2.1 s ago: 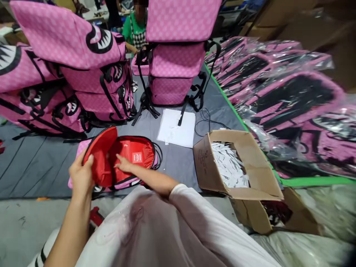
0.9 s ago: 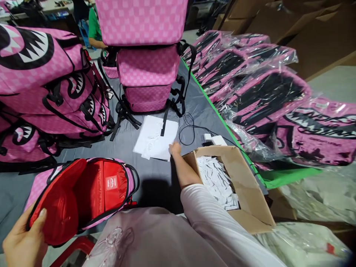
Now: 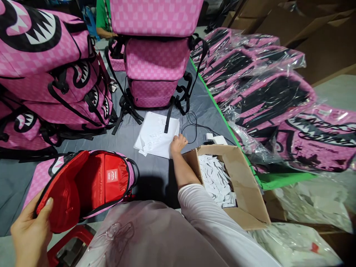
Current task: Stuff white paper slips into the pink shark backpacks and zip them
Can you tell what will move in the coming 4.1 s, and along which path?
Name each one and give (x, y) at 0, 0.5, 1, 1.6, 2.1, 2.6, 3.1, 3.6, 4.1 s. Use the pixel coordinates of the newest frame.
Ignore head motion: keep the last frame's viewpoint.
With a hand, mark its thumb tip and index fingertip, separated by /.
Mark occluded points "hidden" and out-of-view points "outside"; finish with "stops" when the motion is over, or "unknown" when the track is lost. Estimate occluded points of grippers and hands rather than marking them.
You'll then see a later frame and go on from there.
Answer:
pink shark backpack: (78, 187) (76, 187) (67, 195) (26, 225) (7, 229) (11, 226) (20, 212) (17, 213) (16, 214)
white paper sheet: (160, 136) (161, 136) (161, 142) (127, 166) (110, 178) (127, 168) (123, 167) (119, 167) (119, 168)
left hand: (55, 198)/(40, 189) (55, 196)/(40, 189) (52, 197)/(43, 187) (37, 207)/(40, 191) (23, 214)/(29, 196) (17, 215)/(29, 197) (22, 210)/(31, 193) (24, 209)/(33, 192) (24, 208)/(32, 192)
right hand: (175, 138)/(173, 138) (172, 132)/(173, 133) (168, 125)/(165, 128) (105, 179)/(104, 183) (91, 190)/(92, 178) (108, 187)/(107, 173) (102, 188)/(99, 173) (104, 191)/(101, 177) (104, 198)/(100, 183)

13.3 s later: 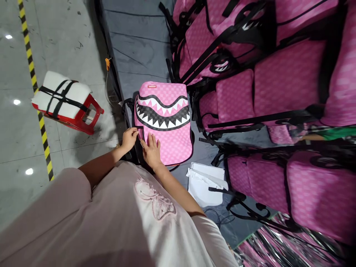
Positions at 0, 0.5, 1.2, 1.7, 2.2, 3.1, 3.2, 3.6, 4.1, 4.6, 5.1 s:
pink shark backpack: (164, 122) (165, 123) (170, 123) (171, 125) (169, 126) (173, 122) (173, 122) (175, 129) (173, 133) (175, 129) (235, 170)
left hand: (137, 131)/(138, 130) (140, 137)/(139, 139) (154, 165)/(151, 167) (151, 168)/(150, 168) (162, 155)/(163, 142) (172, 167)/(181, 157) (173, 165)/(181, 156) (167, 166)/(178, 158) (163, 176)/(173, 166) (165, 168)/(176, 161) (237, 180)/(240, 156)
right hand: (145, 150)/(141, 140) (138, 122)/(140, 113) (146, 116)/(149, 111) (154, 163)/(151, 169) unknown

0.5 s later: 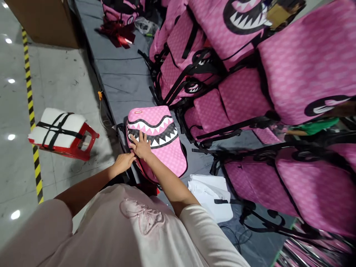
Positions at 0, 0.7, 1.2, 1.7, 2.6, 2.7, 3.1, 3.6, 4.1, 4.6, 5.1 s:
pink shark backpack: (156, 141) (159, 141) (161, 143) (160, 143) (163, 139) (163, 139) (165, 145) (164, 149) (165, 145) (218, 178) (227, 181)
left hand: (134, 157)/(134, 159) (150, 184)/(148, 186) (148, 187)/(148, 188) (157, 173)/(156, 159) (170, 183)/(177, 171) (170, 181)/(176, 171) (165, 183)/(174, 173) (162, 194)/(171, 182) (163, 186)/(172, 176) (222, 187)/(222, 164) (287, 202)/(278, 173)
right hand: (130, 143)/(131, 135) (138, 137)/(139, 132) (150, 182)/(148, 188) unknown

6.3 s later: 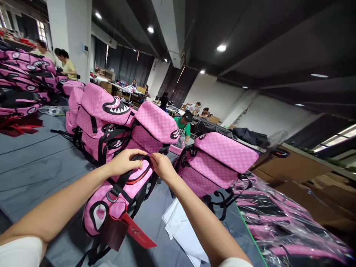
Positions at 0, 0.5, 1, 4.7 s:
pink shark backpack: (118, 194) (116, 180) (116, 179) hidden
left hand: (143, 164)/(149, 155) (132, 151)/(136, 148) (135, 149)/(138, 147) unknown
right hand: (152, 159)/(148, 160) (146, 156)/(148, 159) (149, 159)/(156, 172) unknown

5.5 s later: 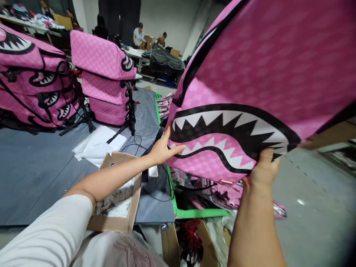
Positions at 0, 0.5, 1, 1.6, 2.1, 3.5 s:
pink shark backpack: (256, 96) (155, 119) (154, 111) stops
cardboard box of white slips: (116, 194) (116, 194) (119, 198) (118, 193) (119, 191) (100, 170)
left hand: (185, 148)/(173, 121) (150, 128)/(141, 125) (90, 190)/(77, 196) (104, 196)/(98, 204) (96, 188)/(97, 200) (84, 146)/(79, 141)
right hand: (264, 148)/(266, 142) (164, 131)/(167, 124) (146, 128)/(149, 122) (164, 159)/(161, 157) (142, 185)/(140, 174) (106, 137)/(111, 132)

